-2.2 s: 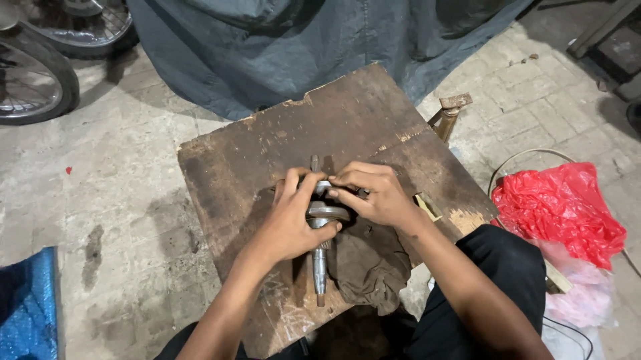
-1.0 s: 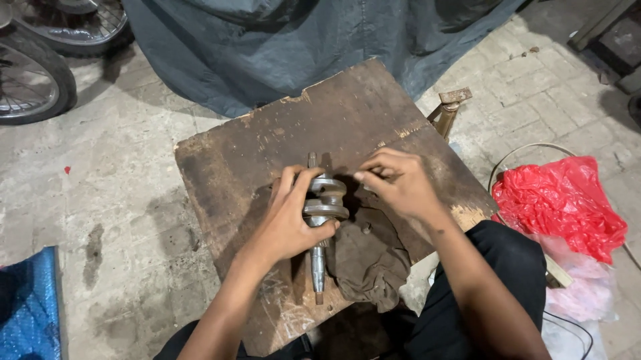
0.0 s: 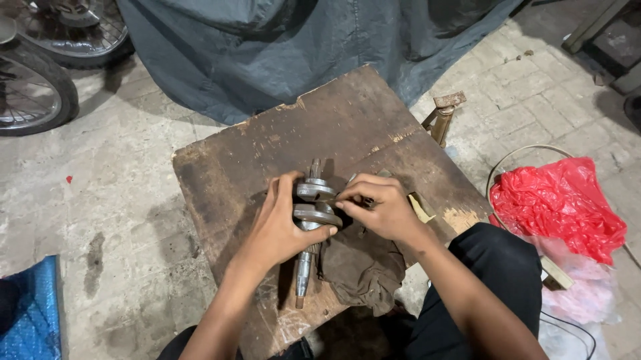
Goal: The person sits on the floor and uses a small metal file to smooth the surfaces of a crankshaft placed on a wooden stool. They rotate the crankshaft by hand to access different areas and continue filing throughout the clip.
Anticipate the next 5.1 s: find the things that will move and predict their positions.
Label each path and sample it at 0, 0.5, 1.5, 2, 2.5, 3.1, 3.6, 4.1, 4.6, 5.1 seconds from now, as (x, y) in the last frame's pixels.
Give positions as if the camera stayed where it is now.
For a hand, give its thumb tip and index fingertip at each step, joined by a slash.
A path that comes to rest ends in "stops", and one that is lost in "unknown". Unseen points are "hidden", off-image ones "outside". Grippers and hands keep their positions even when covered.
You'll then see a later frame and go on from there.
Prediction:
light grey sandpaper piece: (332, 202) (327, 196) (328, 195) (328, 194) (356, 183) stops
dark worn sandpaper piece: hidden hidden hidden hidden hidden hidden hidden (358, 213) (359, 216) (349, 230)
left hand: (330, 228)/(303, 176) (332, 230)/(307, 176) (331, 231)/(309, 174) (329, 229)/(309, 172) (311, 237)/(298, 174) (321, 224)/(308, 180) (297, 224)/(287, 180) (298, 219)/(290, 202) (329, 222)/(320, 215) (352, 236)/(340, 226)
right hand: (343, 200)/(339, 199) (326, 196)/(330, 183) (328, 195)/(329, 186) (330, 194)/(331, 185) (356, 196)/(356, 194) (364, 197)/(361, 193) (372, 229)/(360, 229) (360, 220)/(356, 220) (365, 211)/(359, 208) (353, 233)/(352, 220)

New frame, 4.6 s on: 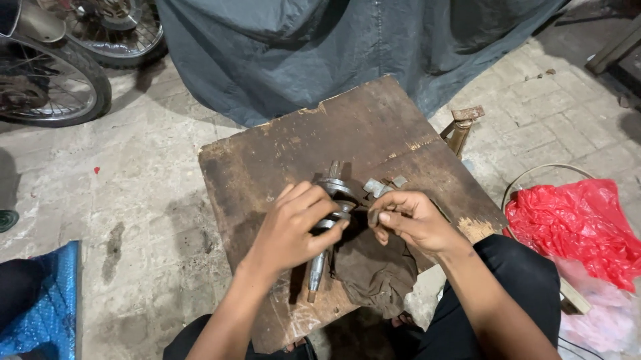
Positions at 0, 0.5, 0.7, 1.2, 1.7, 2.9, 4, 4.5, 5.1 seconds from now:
dark worn sandpaper piece: (374, 217) (364, 230) (363, 226) (368, 227) (369, 239) (352, 203) (341, 199) (346, 196) (349, 200)
left hand: (345, 220)/(337, 213) (367, 235)/(356, 225) (363, 228)/(355, 230) (358, 236)/(360, 240) (362, 238)/(362, 252) (290, 196)/(292, 191) (328, 237)/(322, 181) stops
right hand: (380, 213)/(374, 210) (366, 233)/(366, 222) (366, 229)/(369, 225) (371, 236)/(376, 231) (373, 251)/(366, 231) (361, 205)/(360, 204) (350, 192)/(350, 192) (356, 200)/(360, 198) (362, 204)/(363, 203)

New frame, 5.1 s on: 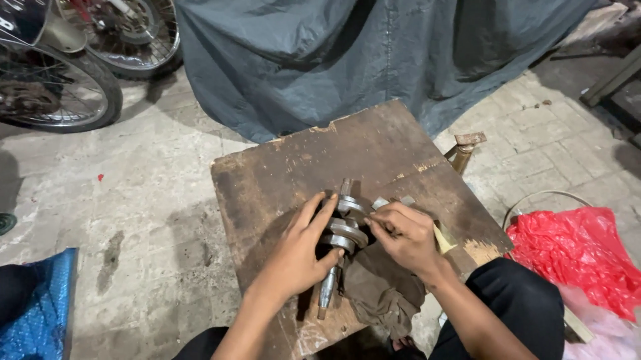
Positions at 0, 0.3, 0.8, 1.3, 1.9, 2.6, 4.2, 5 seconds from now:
steel crankshaft: (342, 229) (343, 230) (344, 229) (345, 229) (346, 230) (345, 230) (439, 215) (439, 215)
small flat metal file: hidden hidden hidden hidden hidden hidden (237, 346) (252, 300)
dark worn sandpaper piece: (361, 218) (362, 219) (366, 220) (369, 227) (368, 228) (368, 227) (366, 257) hidden
left hand: (336, 253)/(334, 196) (338, 253)/(335, 198) (339, 253)/(335, 199) (340, 252)/(336, 200) (340, 252)/(335, 198) (339, 251)/(334, 198) outside (278, 296)/(272, 291)
right hand: (372, 223)/(374, 222) (370, 219)/(378, 228) (373, 216)/(377, 226) (373, 223)/(382, 231) (372, 225)/(381, 233) (376, 227)/(378, 230) (377, 255)/(378, 251) (338, 321)/(322, 297)

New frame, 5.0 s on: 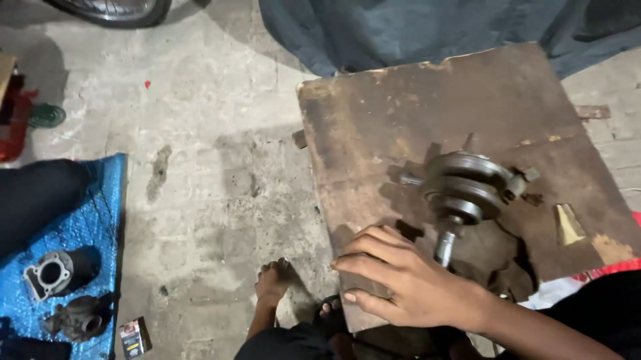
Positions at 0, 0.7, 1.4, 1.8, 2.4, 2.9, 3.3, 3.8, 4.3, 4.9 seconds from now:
steel crankshaft: (463, 192) (463, 192) (463, 192) (343, 196) (355, 206) stops
small flat metal file: (266, 271) (272, 253) (372, 218) (383, 200) (382, 203) (373, 205) (372, 203) stops
left hand: (290, 269)/(285, 264) (284, 258)/(287, 258) (354, 229)/(369, 202) (362, 214)/(333, 170) (349, 238)/(350, 170) (346, 236)/(355, 168) stops
right hand: (351, 295)/(336, 271) (376, 278)/(362, 254) (394, 232)/(394, 233) (398, 208)/(393, 203) (384, 201)/(394, 215) (383, 207)/(386, 218) (384, 206)/(384, 214) (386, 198)/(381, 205) (379, 193)/(376, 200) (383, 197)/(382, 203)

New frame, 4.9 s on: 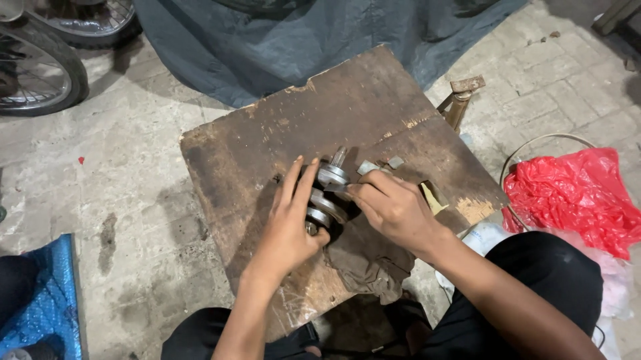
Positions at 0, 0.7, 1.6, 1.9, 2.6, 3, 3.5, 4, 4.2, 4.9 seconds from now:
steel crankshaft: (327, 201) (327, 203) (324, 202) (324, 201) (324, 199) (325, 200) (326, 198) (313, 195) (308, 193) (323, 198)
small flat metal file: (344, 189) (340, 197) (353, 199) (352, 205) (351, 204) (353, 206) (355, 205) (350, 210) stops
left hand: (319, 232)/(316, 158) (319, 235)/(320, 161) (325, 243)/(305, 158) (324, 245)/(304, 162) (320, 244)/(307, 161) (318, 241)/(310, 159) (320, 240)/(313, 162) (305, 224)/(291, 170) (299, 222)/(283, 166) (313, 233)/(308, 170)
right hand: (353, 187)/(353, 194) (351, 199)/(357, 209) (368, 202)/(373, 204) (362, 209)/(371, 214) (362, 214)/(365, 216) (366, 213)/(371, 219) (369, 214)/(373, 219) (362, 219)/(364, 218) (361, 214)/(356, 210) (360, 217)/(356, 223)

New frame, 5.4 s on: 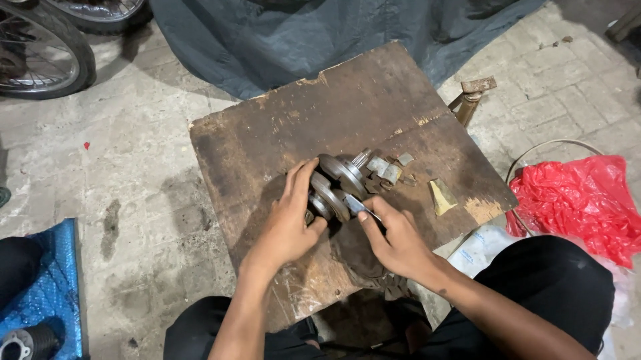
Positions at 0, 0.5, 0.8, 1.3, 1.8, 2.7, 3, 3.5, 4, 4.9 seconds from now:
steel crankshaft: (330, 193) (327, 193) (332, 191) (348, 184) (346, 193) (329, 196) (326, 195) (310, 213) (317, 227) (290, 243)
small flat metal file: (357, 206) (372, 202) (383, 187) (384, 161) (392, 166) (359, 210) (356, 207) (346, 205) (348, 210) (328, 194)
left hand: (322, 220)/(316, 159) (316, 225)/(293, 170) (322, 222)/(304, 203) (329, 224)/(328, 211) (335, 235)/(323, 221) (346, 221)/(336, 188) (341, 212)/(327, 191) (321, 244)/(307, 235) (332, 265)/(317, 248) (262, 203)/(246, 178)
right hand: (363, 214)/(356, 217) (373, 208)/(369, 212) (362, 198)/(377, 175) (380, 171)/(374, 175) (402, 159)/(403, 192) (362, 220)/(353, 224) (358, 218)/(348, 224) (342, 219)/(338, 216) (349, 250)/(341, 220) (336, 192)/(342, 204)

